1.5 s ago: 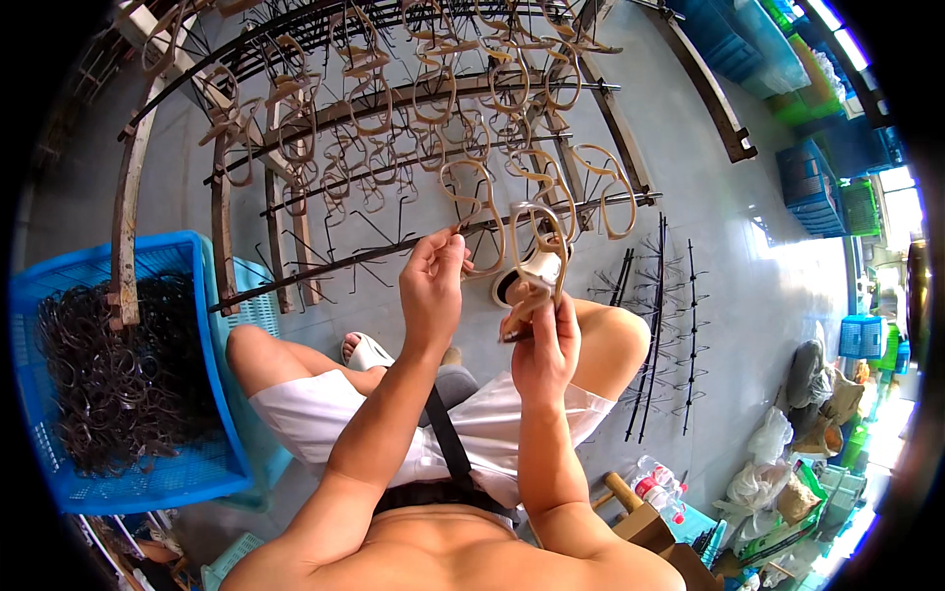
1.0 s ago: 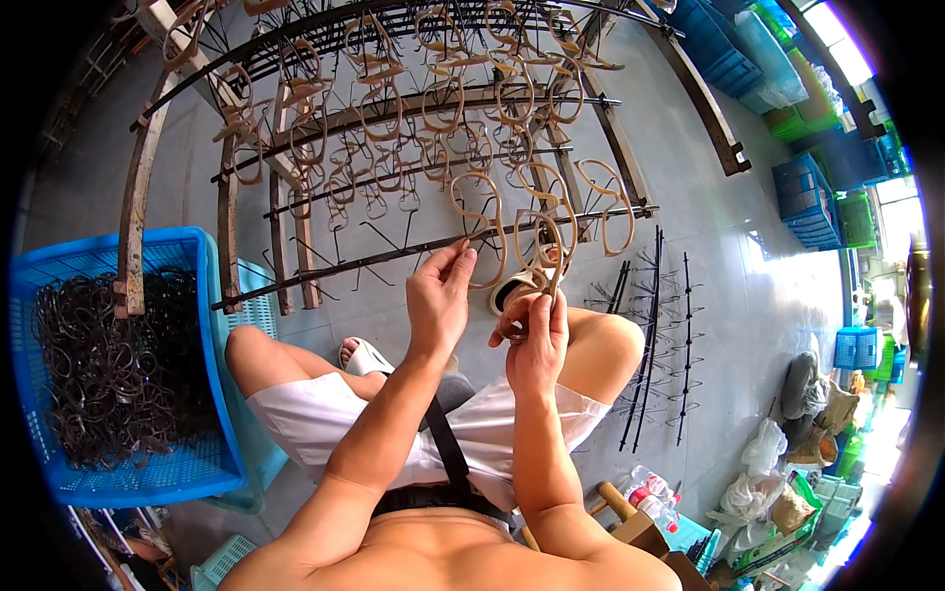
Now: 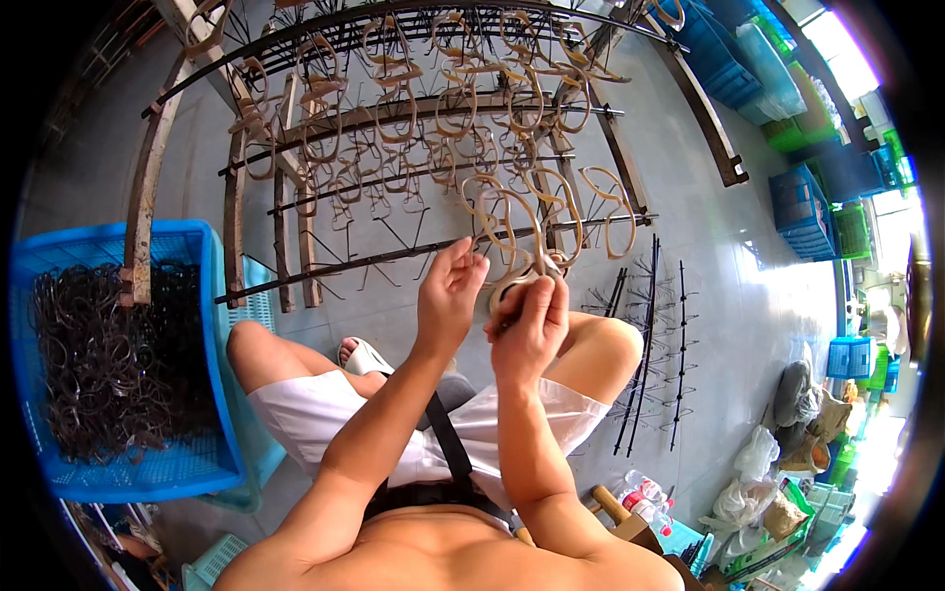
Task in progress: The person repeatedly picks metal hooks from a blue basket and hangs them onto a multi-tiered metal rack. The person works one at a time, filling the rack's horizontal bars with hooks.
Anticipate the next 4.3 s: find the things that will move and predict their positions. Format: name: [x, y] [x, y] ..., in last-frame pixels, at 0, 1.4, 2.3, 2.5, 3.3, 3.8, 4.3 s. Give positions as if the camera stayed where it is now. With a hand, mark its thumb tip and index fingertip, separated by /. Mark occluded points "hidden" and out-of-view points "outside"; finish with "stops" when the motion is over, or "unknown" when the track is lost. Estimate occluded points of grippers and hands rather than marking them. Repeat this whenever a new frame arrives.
tan eyeglass frame: [509, 236] [358, 234] [366, 249] stops
brown eyeglass frame: hidden hidden hidden hidden [160, 371] [180, 340] [303, 261]
brown eyeglass frame: hidden hidden hidden hidden [166, 398] [168, 391] [197, 386]
brown eyeglass frame: hidden hidden hidden hidden [149, 391] [163, 402] [185, 391]
left hand: [475, 266]/[468, 248] [214, 336]/[217, 346] [200, 295]/[177, 285] [211, 289]/[193, 279] [144, 379]/[143, 377] [169, 404]/[179, 396] [180, 405]/[190, 401]
right hand: [542, 280]/[521, 294] [418, 253]/[413, 246] [456, 280]/[453, 275] [440, 318]/[442, 309] [191, 394]/[186, 353] [191, 350]/[187, 358] [320, 303]/[316, 297]

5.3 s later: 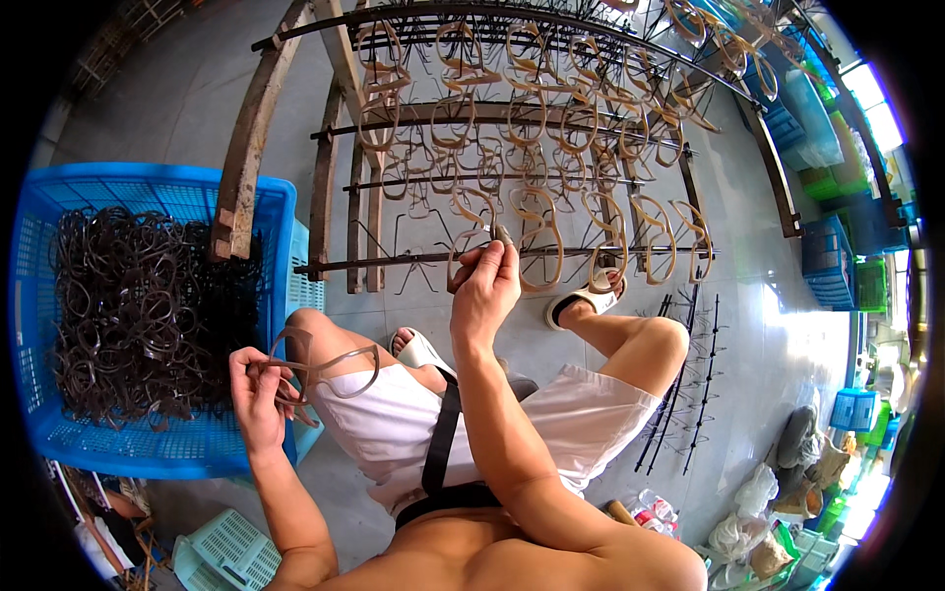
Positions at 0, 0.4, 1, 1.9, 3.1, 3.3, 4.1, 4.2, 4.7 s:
brown eyeglass frame: [472, 244] [473, 240] [474, 222] [441, 241] [430, 253] stops
brown eyeglass frame: [328, 372] [343, 402] [339, 387] [344, 373] [326, 364] [374, 256] [356, 235] [366, 233] [346, 236]
brown eyeglass frame: [288, 377] [306, 377] [301, 371] [307, 359] [273, 313] [263, 286] [335, 257] stops
left hand: [270, 366]/[262, 357] [288, 374]/[283, 359] [284, 368]/[283, 354] [293, 363]/[293, 354] [276, 344]/[290, 323] [301, 309]/[304, 289] [365, 273]/[361, 267] [368, 273]/[363, 268] [355, 271]/[363, 268]
right hand: [497, 241]/[477, 255] [498, 238]/[475, 254] [500, 239]/[484, 244] [456, 256]/[454, 246] [389, 350]/[378, 339] [421, 277]/[431, 247] [395, 269]/[399, 254] [397, 267]/[405, 250] [386, 268]/[390, 251]

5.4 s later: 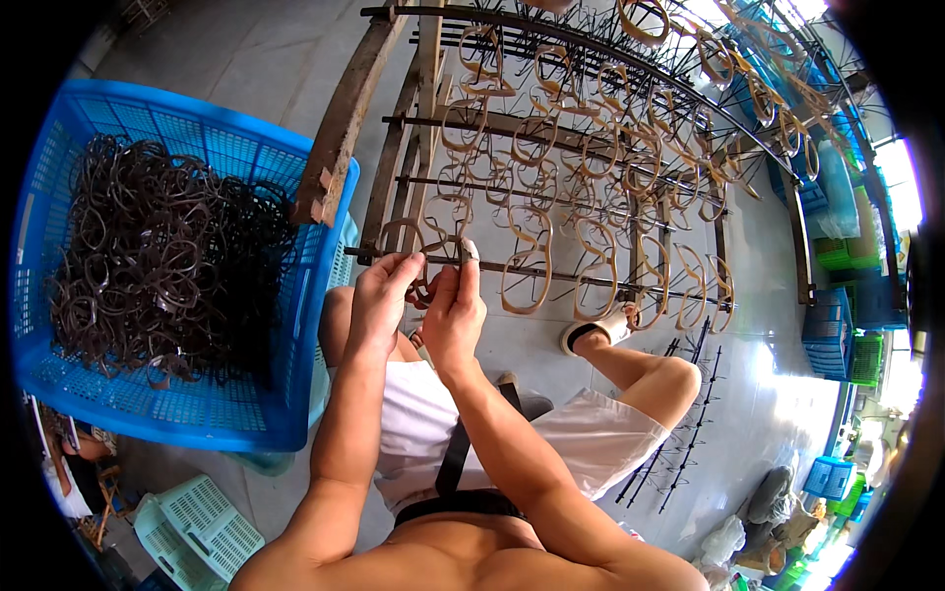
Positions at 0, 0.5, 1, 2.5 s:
tan eyeglass frame: [594, 272] [594, 272] [594, 272] [619, 301]
brown eyeglass frame: [526, 262] [526, 262] [526, 262] [588, 298]
brown eyeglass frame: [446, 236] [456, 266] [456, 266] [565, 297]
brown eyeglass frame: [402, 248] [364, 294] [408, 356] [721, 281]
black metal rod with wire prongs: [549, 275] [549, 275] [549, 275] [616, 279]
left hand: [415, 257]/[423, 261] [381, 314]/[380, 302] [414, 373]/[375, 320] [396, 248]/[404, 242]
right hand: [444, 272]/[462, 245] [444, 292]/[453, 296] [457, 368]/[441, 355] [730, 302]/[723, 298]

